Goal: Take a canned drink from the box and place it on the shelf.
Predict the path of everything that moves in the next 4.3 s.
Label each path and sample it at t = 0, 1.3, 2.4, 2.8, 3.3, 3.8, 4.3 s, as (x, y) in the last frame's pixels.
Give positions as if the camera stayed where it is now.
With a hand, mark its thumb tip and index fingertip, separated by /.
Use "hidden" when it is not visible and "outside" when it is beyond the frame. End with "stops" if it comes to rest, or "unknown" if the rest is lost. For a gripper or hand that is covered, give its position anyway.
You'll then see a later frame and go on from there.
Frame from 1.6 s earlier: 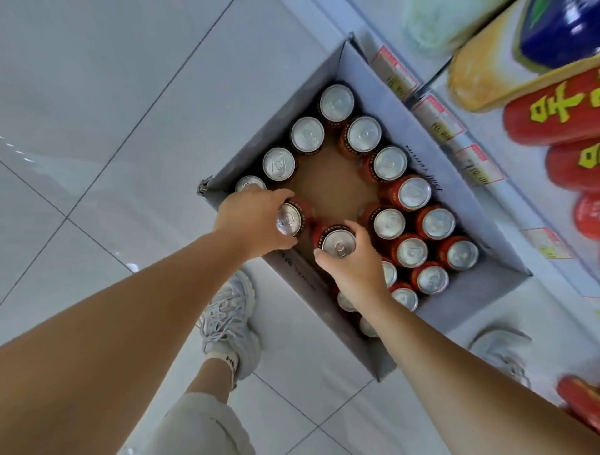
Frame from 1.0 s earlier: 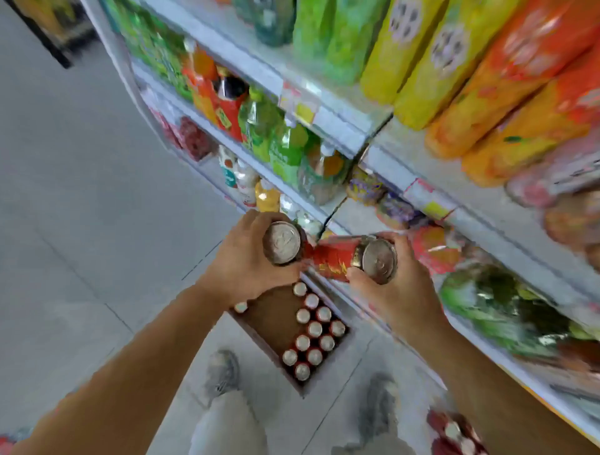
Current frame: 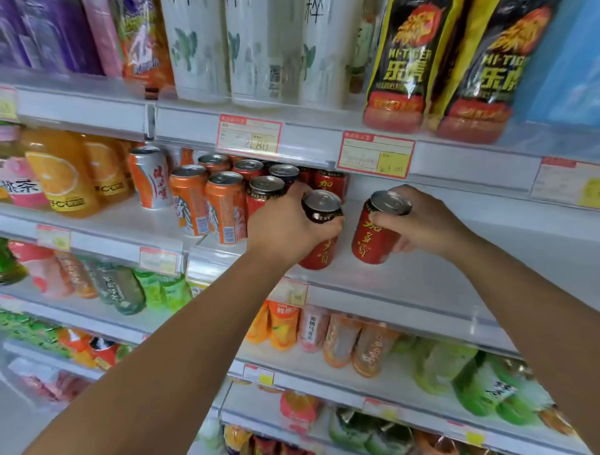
red Jiaduobao can: (321, 230) (273, 227) (306, 219) hidden hidden hidden hidden
red Jiaduobao can: (380, 227) (319, 202) (321, 182) stops
left hand: (343, 214)/(312, 190) (291, 247)/(267, 216) (263, 271)/(252, 252) outside/(132, 454) outside outside outside
right hand: (369, 215)/(378, 204) (318, 208)/(335, 184) (298, 226)/(328, 200) (217, 435)/(218, 423) outside outside outside

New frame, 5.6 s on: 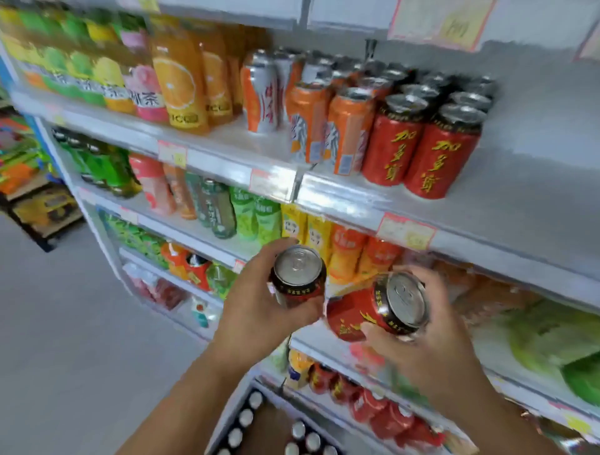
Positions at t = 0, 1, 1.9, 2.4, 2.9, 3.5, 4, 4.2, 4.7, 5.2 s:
red Jiaduobao can: (298, 276) (532, 177) (512, 176) (511, 175) (521, 175) (513, 143) (506, 131) (512, 130) hidden hidden
red Jiaduobao can: (377, 306) outside (516, 123) (510, 119) (540, 99) (540, 99) (540, 99) (540, 99) hidden hidden
left hand: (322, 303)/(303, 249) (564, 187)/(522, 119) (536, 199)/(482, 149) (535, 198)/(479, 153) (538, 196)/(499, 144) (437, 230)/(408, 197) (436, 230)/(407, 200) (424, 230)/(402, 187) outside/(222, 436) (239, 447)/(225, 435)
right hand: (365, 337)/(389, 271) (591, 192)/outside (510, 133)/(518, 121) (504, 129)/(515, 120) (526, 168)/(515, 131) (497, 156)/(520, 135) (492, 145)/(510, 130) (533, 132)/(575, 113) (300, 403)/(296, 393) (258, 433)/(256, 417)

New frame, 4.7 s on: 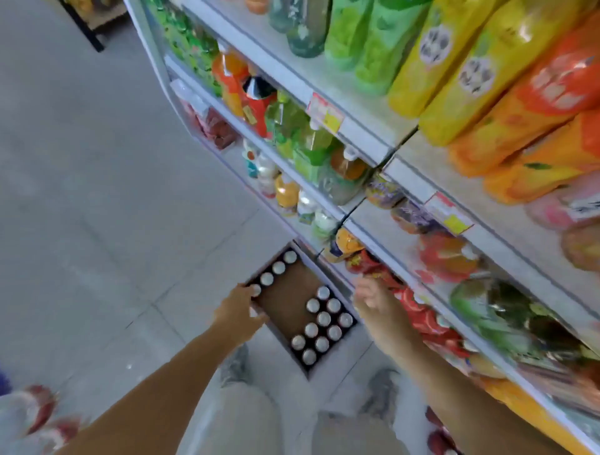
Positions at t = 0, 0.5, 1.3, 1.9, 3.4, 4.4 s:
red Jiaduobao can: (267, 279) (267, 279) (270, 283) (328, 234) hidden hidden
red Jiaduobao can: (278, 267) (278, 267) (288, 275) (401, 240) hidden hidden
left hand: (265, 312)/(258, 291) (268, 291)/(257, 279) (276, 291)/(266, 278) (346, 264)/(337, 209) unknown
right hand: (352, 295)/(349, 283) (287, 287)/(287, 274) (284, 286)/(290, 268) (383, 267)/(416, 220) unknown

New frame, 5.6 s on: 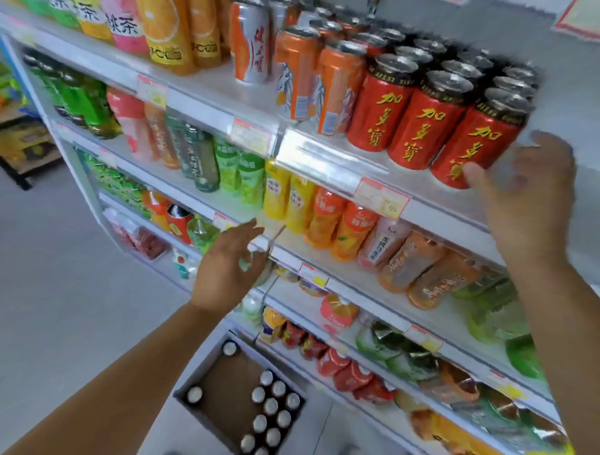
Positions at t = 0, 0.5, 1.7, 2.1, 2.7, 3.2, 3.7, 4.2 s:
red Jiaduobao can: (194, 395) (194, 395) (206, 378) (210, 321) (458, 194) (529, 167) (543, 171) (555, 168)
red Jiaduobao can: (230, 349) (230, 349) (231, 362) (249, 312) outside outside (595, 177) (553, 127)
left hand: (262, 253)/(261, 228) (198, 397)/(190, 382) (218, 384)/(203, 377) (231, 338)/(213, 318) (463, 247)/(469, 174) (545, 192)/(536, 137) (566, 188)/(543, 138) (581, 180)/(552, 142)
right hand: (472, 162)/(520, 145) (249, 363)/(251, 353) (226, 369)/(235, 352) (246, 325)/(258, 294) (564, 234)/outside (599, 194)/outside (563, 194)/outside (533, 138)/(562, 127)

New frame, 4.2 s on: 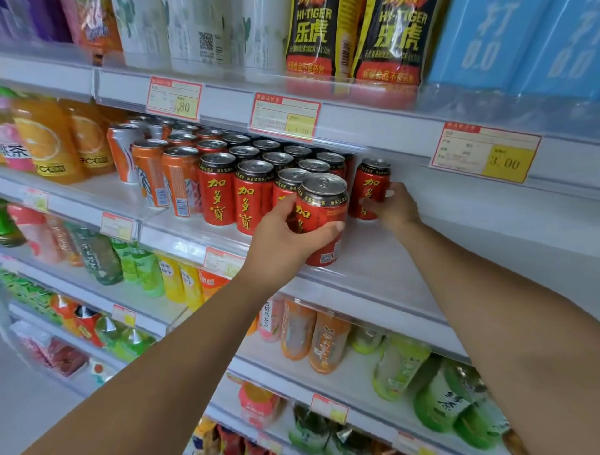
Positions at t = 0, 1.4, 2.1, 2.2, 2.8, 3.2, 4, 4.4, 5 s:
red Jiaduobao can: (320, 219) (353, 200) (342, 185) (317, 164) stops
red Jiaduobao can: (369, 190) (358, 162) (358, 162) (358, 162) hidden hidden hidden hidden hidden
left hand: (338, 226)/(322, 200) (305, 269)/(293, 244) (301, 264)/(292, 240) (267, 258)/(260, 228) outside outside outside outside outside
right hand: (360, 199)/(383, 188) (352, 225)/(375, 204) (354, 204)/(382, 192) (361, 200)/(386, 186) outside outside outside outside outside

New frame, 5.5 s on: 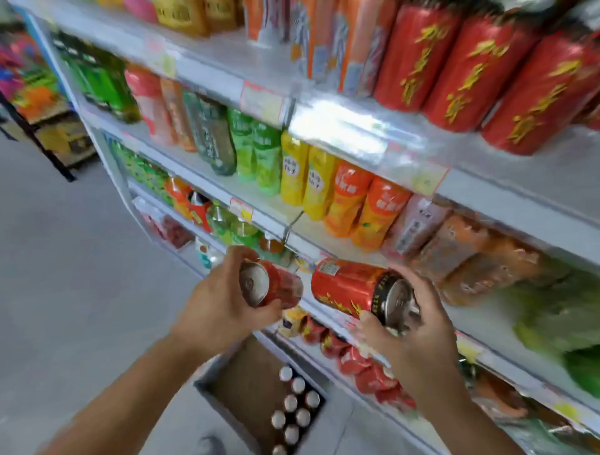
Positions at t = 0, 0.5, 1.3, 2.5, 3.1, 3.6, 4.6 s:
red Jiaduobao can: (362, 292) outside outside outside outside hidden hidden
red Wanglaoji can: (270, 284) outside outside outside outside hidden hidden
left hand: (284, 309)/(261, 261) outside outside (531, 190)/(496, 157) (514, 195)/(494, 151) (267, 365)/(262, 347) (287, 416)/(275, 403)
right hand: (361, 321)/(382, 267) outside (598, 107)/outside outside outside (343, 368)/(339, 352) (281, 401)/(291, 389)

